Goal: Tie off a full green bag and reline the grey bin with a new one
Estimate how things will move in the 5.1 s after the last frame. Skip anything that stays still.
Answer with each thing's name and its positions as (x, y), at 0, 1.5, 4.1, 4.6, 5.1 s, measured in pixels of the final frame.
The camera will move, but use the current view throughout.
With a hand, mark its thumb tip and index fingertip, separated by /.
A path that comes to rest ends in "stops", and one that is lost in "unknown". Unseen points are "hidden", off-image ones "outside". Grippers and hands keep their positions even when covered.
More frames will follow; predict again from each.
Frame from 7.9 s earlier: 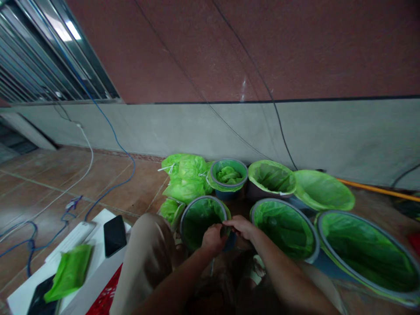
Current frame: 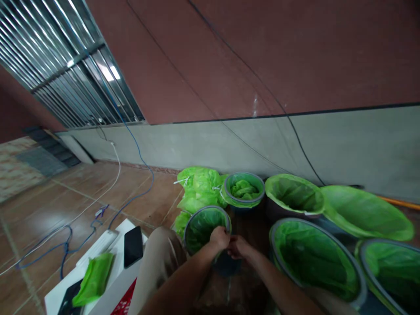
left hand: (227, 235)/(228, 237) (231, 250)/(233, 250) unknown
right hand: (224, 244)/(225, 242) (228, 232)/(231, 239) unknown

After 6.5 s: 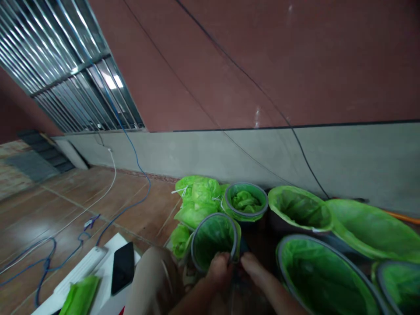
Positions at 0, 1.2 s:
grey-rimmed bin with green liner: (217, 243) (213, 258)
left hand: (229, 267)/(231, 266) (233, 260)/(229, 255)

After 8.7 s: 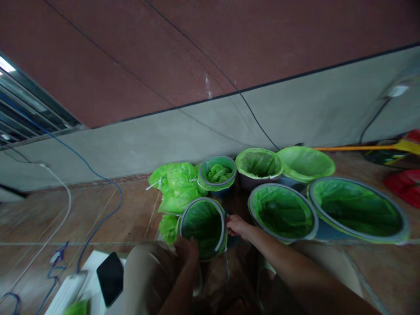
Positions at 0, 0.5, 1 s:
left hand: (190, 237)/(181, 235) (218, 227)/(219, 224) (218, 227)/(220, 224)

